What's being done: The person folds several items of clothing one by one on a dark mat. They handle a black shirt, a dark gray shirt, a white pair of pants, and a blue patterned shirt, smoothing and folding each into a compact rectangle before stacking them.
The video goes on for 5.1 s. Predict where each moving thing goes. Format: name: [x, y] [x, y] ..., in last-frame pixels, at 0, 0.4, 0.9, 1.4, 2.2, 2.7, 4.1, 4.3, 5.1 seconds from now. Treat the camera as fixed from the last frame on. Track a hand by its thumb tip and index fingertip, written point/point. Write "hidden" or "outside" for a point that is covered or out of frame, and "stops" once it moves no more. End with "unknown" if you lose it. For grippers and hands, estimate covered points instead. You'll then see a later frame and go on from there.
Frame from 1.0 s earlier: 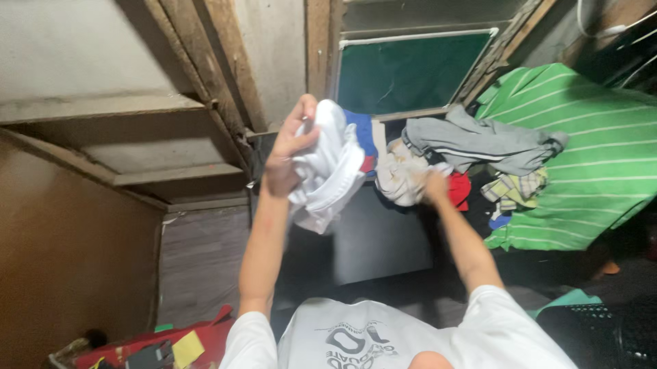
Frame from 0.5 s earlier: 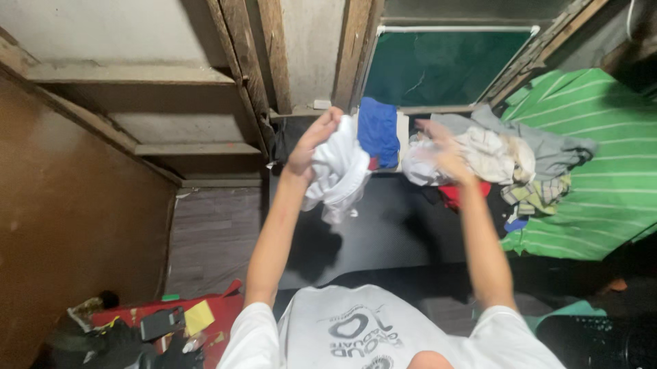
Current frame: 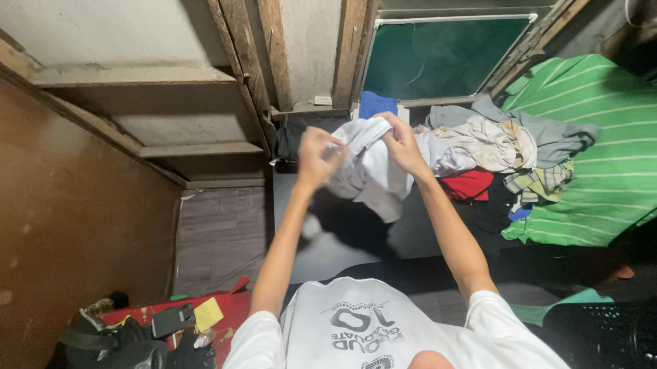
white T-shirt: [368, 166] [364, 163] [368, 146] [355, 135] [354, 259] [341, 237] stops
left hand: [348, 153]/[336, 143] [329, 129]/[325, 119] [277, 85]/[281, 82] [229, 79]/[235, 67] [273, 190]/[272, 191] [272, 188]/[267, 195] [410, 200]/[413, 193] [412, 203]/[408, 197] [419, 195]/[411, 193]
right hand: [379, 131]/[373, 123] [436, 115]/[445, 113] [476, 106]/[472, 99] [510, 108]/[501, 106] [447, 214]/[441, 207] [415, 205]/[423, 205] [405, 233]/[424, 210] [408, 231]/[416, 227] [409, 249]/[414, 245]

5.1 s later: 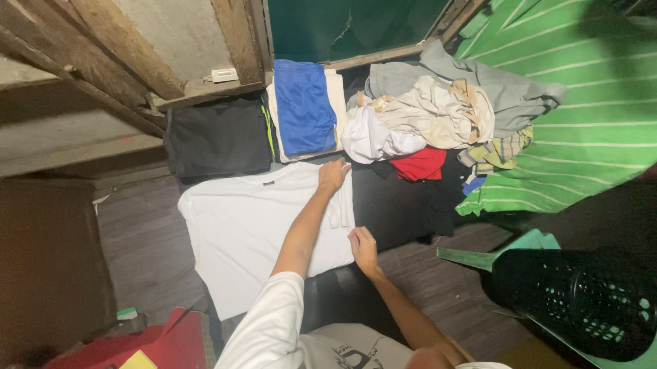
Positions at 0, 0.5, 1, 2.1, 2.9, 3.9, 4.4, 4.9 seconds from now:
white T-shirt: [267, 234] [265, 235] [265, 235] [262, 235] [258, 233] [241, 230] [250, 227] [252, 233]
left hand: [354, 167]/[346, 163] [321, 192]/[317, 184] [347, 177]/[340, 166] [322, 227]/[309, 227] [172, 251]/[176, 255] [166, 254]/[157, 248] [202, 261]/[197, 246] [182, 236]/[168, 228]
right hand: [347, 235]/[352, 230] [356, 238]/[351, 227] [349, 238]/[357, 236] [304, 197]/[305, 190] [259, 187]/[261, 180] [142, 242]/[141, 232] [190, 201]/[201, 193] [211, 204]/[231, 193]

